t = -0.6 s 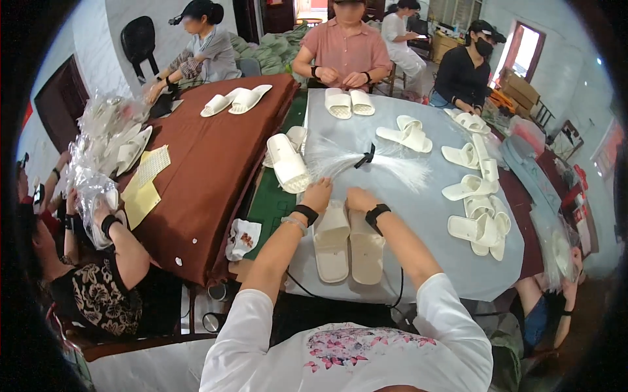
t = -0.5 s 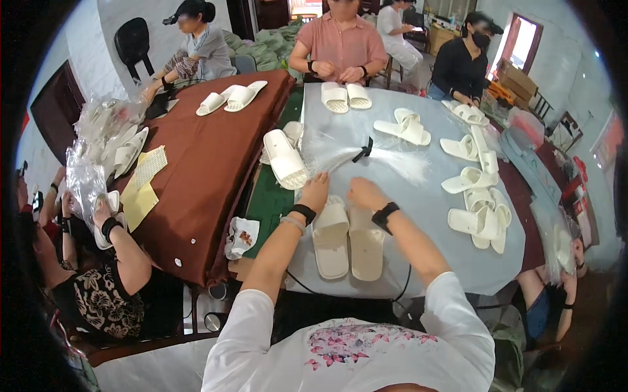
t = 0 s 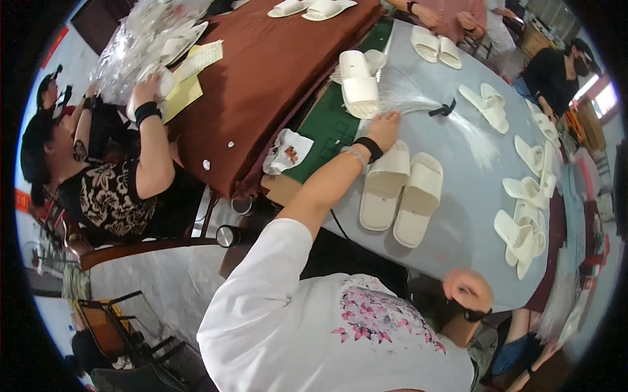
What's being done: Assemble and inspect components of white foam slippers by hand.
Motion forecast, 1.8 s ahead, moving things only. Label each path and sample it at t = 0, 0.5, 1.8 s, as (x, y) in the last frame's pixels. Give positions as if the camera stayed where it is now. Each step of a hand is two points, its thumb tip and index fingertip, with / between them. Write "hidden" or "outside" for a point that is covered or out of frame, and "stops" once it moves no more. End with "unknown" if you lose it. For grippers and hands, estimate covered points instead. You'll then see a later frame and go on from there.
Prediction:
left hand: (390, 132)/(397, 116) (349, 135)/(349, 135) (285, 148)/(283, 150)
right hand: (453, 293)/(456, 296) (500, 265)/(495, 269) (468, 246)/(464, 249)

